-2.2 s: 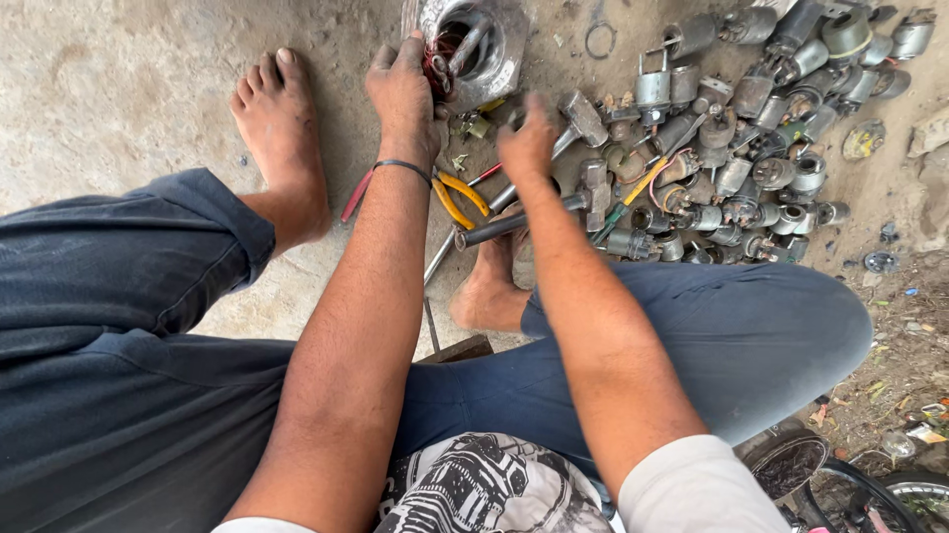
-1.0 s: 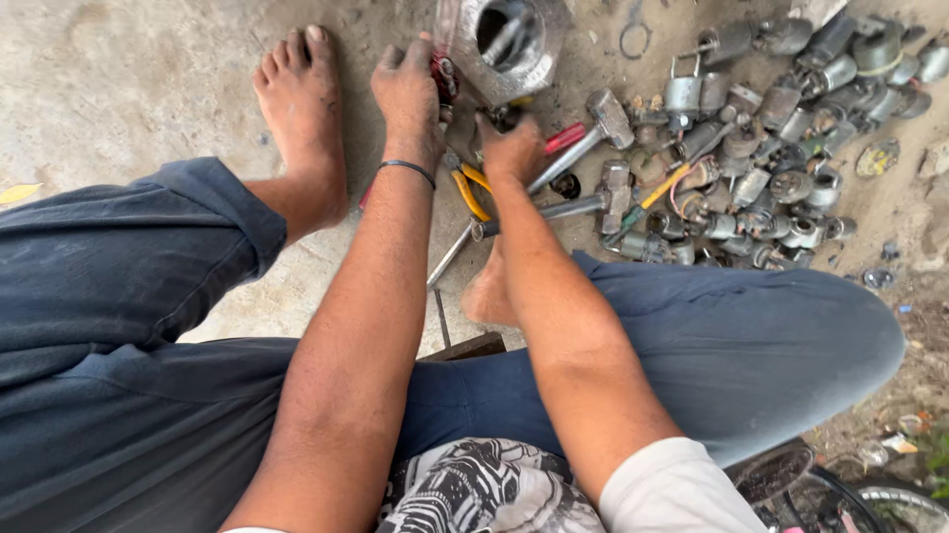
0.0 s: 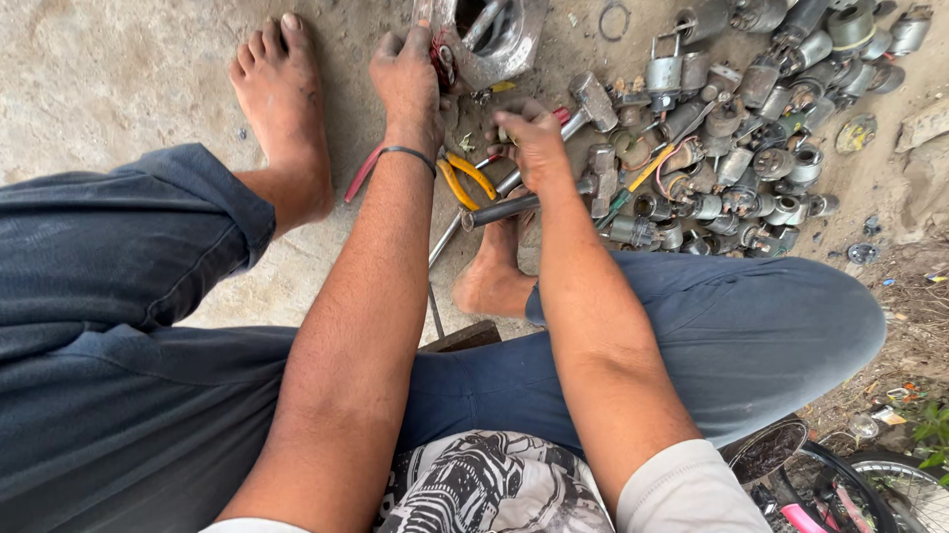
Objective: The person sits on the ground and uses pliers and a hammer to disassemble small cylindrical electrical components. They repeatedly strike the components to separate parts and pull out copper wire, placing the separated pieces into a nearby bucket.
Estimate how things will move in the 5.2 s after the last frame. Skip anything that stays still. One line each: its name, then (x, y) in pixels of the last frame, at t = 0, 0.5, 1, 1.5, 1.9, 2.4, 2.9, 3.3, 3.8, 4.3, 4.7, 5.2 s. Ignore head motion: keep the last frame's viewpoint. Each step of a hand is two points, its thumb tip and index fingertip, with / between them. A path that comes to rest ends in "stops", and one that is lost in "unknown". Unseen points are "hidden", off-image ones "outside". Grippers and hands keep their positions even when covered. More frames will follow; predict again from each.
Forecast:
motor coil wound with red copper wire: (442, 62) (451, 67) outside outside (506, 28) (695, 155) (675, 130) (619, 40) outside (682, 111) (694, 124) (717, 152)
bunch of small pale scrap pieces: (501, 135) (481, 146) (691, 129) hidden hidden hidden hidden hidden hidden hidden hidden hidden
left hand: (416, 22)/(425, 40) (437, 34)/(440, 49) outside outside outside (742, 124)/(730, 123) (749, 64)/(685, 81) outside/(616, 1) outside (741, 27)/(672, 77) (750, 46)/(690, 86) (785, 83)/(713, 111)
right hand: (497, 127)/(498, 114) (483, 153)/(481, 139) (686, 141)/(686, 117) (677, 337)/(683, 338) (809, 311)/(827, 310) (663, 183)/(728, 119) (741, 193)/(749, 182) (750, 205)/(748, 195) (751, 203)/(813, 157) (700, 176)/(723, 159) (680, 197)/(691, 158) (710, 170)/(705, 165)

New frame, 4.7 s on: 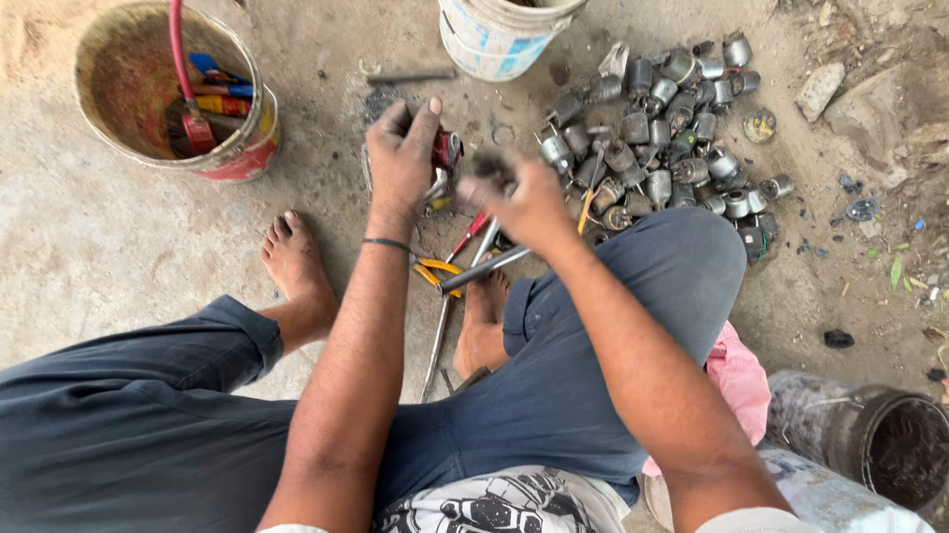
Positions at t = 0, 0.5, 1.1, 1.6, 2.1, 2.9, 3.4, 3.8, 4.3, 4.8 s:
motor coil wound with red copper wire: (445, 150) (454, 154) (395, 143) (370, 122) (443, 162) (389, 142) (341, 117) (406, 111) (409, 131) (406, 132)
left hand: (431, 102)/(426, 134) (446, 106)/(432, 137) (369, 97)/(373, 125) (338, 79)/(344, 108) (452, 115)/(426, 137) (376, 90)/(373, 111) (317, 70)/(323, 100) (409, 71)/(408, 91) (405, 91)/(404, 103) unknown
right hand: (466, 189)/(471, 169) (477, 167)/(476, 167) (533, 143)/(534, 142) (535, 175)/(539, 136) (473, 184)/(462, 178) (565, 137)/(557, 138) (544, 164)/(547, 113) (480, 209)/(507, 116) (502, 152)/(495, 159) (542, 138)/(547, 152)

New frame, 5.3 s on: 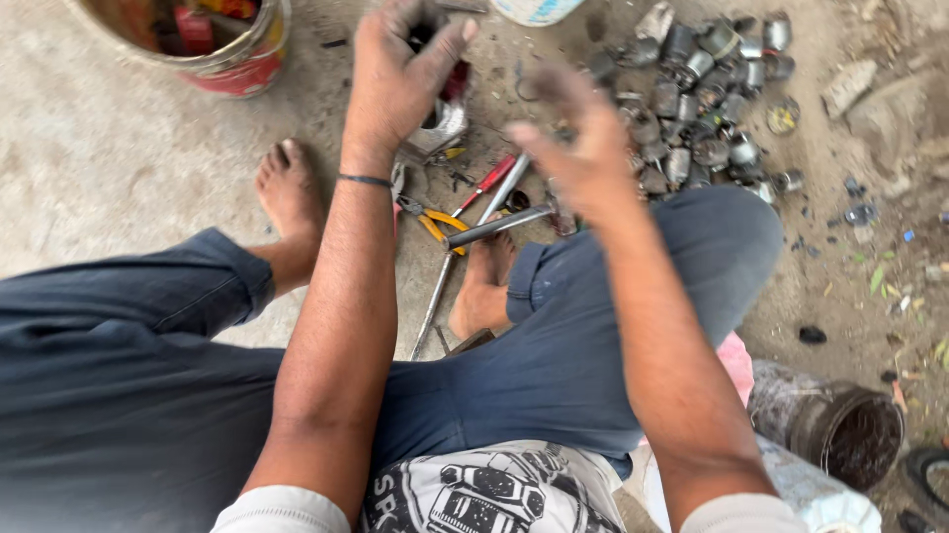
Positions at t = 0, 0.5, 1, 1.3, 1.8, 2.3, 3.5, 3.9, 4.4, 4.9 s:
motor coil wound with red copper wire: (452, 78) (342, 41) (394, 59) (470, 104) (464, 100) (397, 97) (471, 91) (486, 98) (453, 99) (418, 81)
left hand: (465, 20)/(437, 41) outside/(339, 26) outside/(363, 31) (489, 51)/(457, 66) (483, 39)/(468, 67) (385, 20)/(382, 46) (462, 14)/(470, 53) (467, 20)/(478, 50) (456, 24)/(436, 51) outside/(406, 45)
right hand: (518, 136)/(540, 78) (598, 116)/(595, 134) (648, 110)/(715, 74) (490, 140)/(544, 49) (532, 116)/(549, 144) (555, 114)/(575, 134) (508, 138)/(501, 133) (539, 130)/(533, 117) (518, 158)/(512, 144) (549, 154)/(540, 103)

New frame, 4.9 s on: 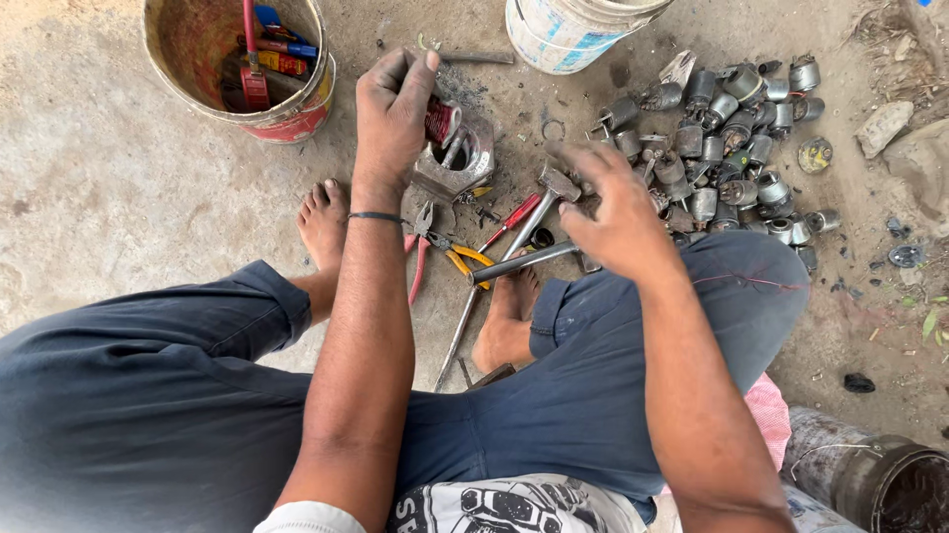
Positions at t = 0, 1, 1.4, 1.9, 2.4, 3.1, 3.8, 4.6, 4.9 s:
motor coil wound with red copper wire: (439, 120) (444, 114) (495, 150) (484, 121) (502, 151) (459, 106) (485, 136) (474, 141) (435, 102)
left hand: (436, 48)/(429, 88) (440, 47)/(441, 78) (514, 89)/(490, 117) (476, 56)/(473, 91) (511, 99)/(499, 118) (447, 68)/(442, 68) (495, 81)/(470, 107) (488, 81)/(465, 109) (428, 47)/(431, 75)
right hand: (561, 188)/(554, 141) (590, 148)/(595, 136) (517, 172)/(512, 162) (509, 175)/(529, 189) (536, 158)/(537, 160) (560, 182)/(561, 179) (515, 160)/(518, 154) (531, 167)/(521, 165) (549, 183)/(552, 168)

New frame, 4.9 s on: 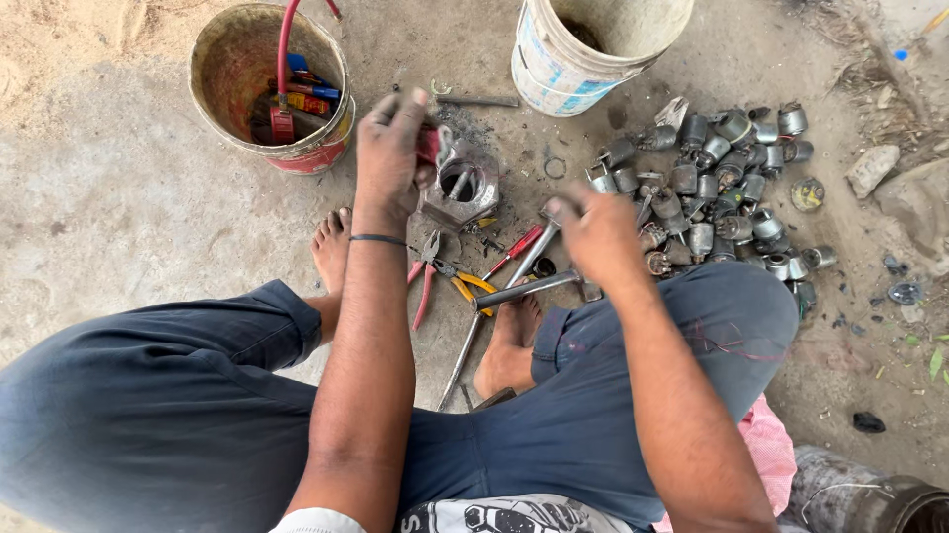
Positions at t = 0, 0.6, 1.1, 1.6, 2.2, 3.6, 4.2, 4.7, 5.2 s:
motor coil wound with red copper wire: (432, 145) (491, 196) (468, 170) (425, 150) (485, 167) (442, 176) (463, 194) (453, 154) (335, 125)
left hand: (424, 97)/(427, 122) (511, 147)/(486, 169) (472, 115)/(461, 143) (408, 95)/(401, 128) (485, 130)/(459, 143) (455, 125)/(437, 143) (488, 157)/(463, 166) (443, 103)/(433, 124) (307, 88)/(325, 110)
right hand: (540, 216)/(542, 203) (504, 207)/(499, 201) (515, 225)/(515, 216) (551, 227)/(552, 214) (513, 184)/(529, 149) (548, 209)/(563, 170) (512, 212)/(512, 204) (489, 240)/(496, 235) (526, 237)/(531, 225)

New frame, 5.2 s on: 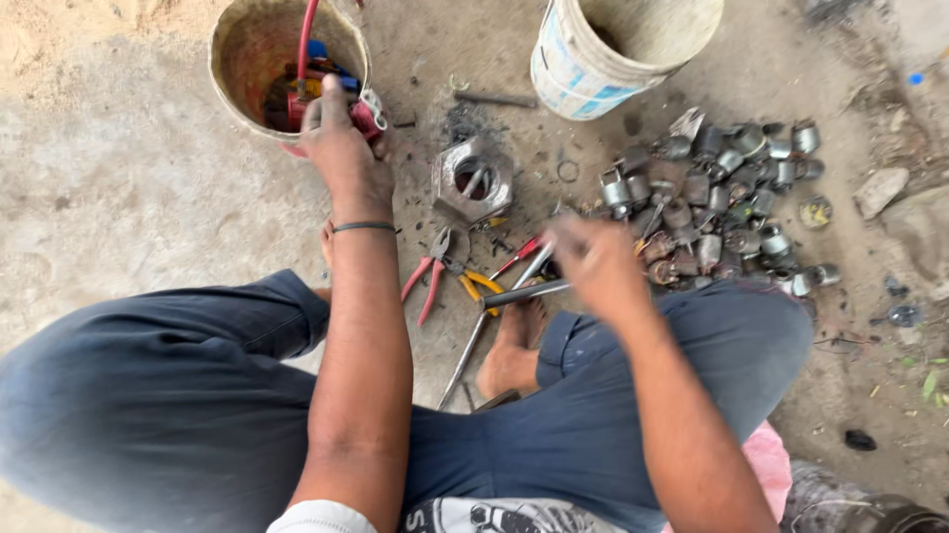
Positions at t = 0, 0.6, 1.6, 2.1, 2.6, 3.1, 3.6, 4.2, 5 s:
motor coil wound with red copper wire: (365, 117) (514, 177) (442, 162) (477, 168) (404, 148) (480, 173) (370, 140) (487, 179) (446, 149)
left hand: (340, 78)/(356, 102) (524, 133)/(505, 157) (447, 115)/(432, 138) (486, 127)/(461, 142) (402, 97)/(391, 124) (489, 125)/(471, 140) (358, 88)/(355, 118) (512, 129)/(492, 152) (451, 105)/(431, 123)
right hand: (546, 242)/(551, 231) (535, 199)/(527, 200) (624, 211)/(633, 179) (539, 205)/(534, 200) (678, 185)/(684, 177) (530, 212)/(530, 198) (694, 189)/(692, 177) (541, 202)/(535, 188) (605, 200)/(660, 142)

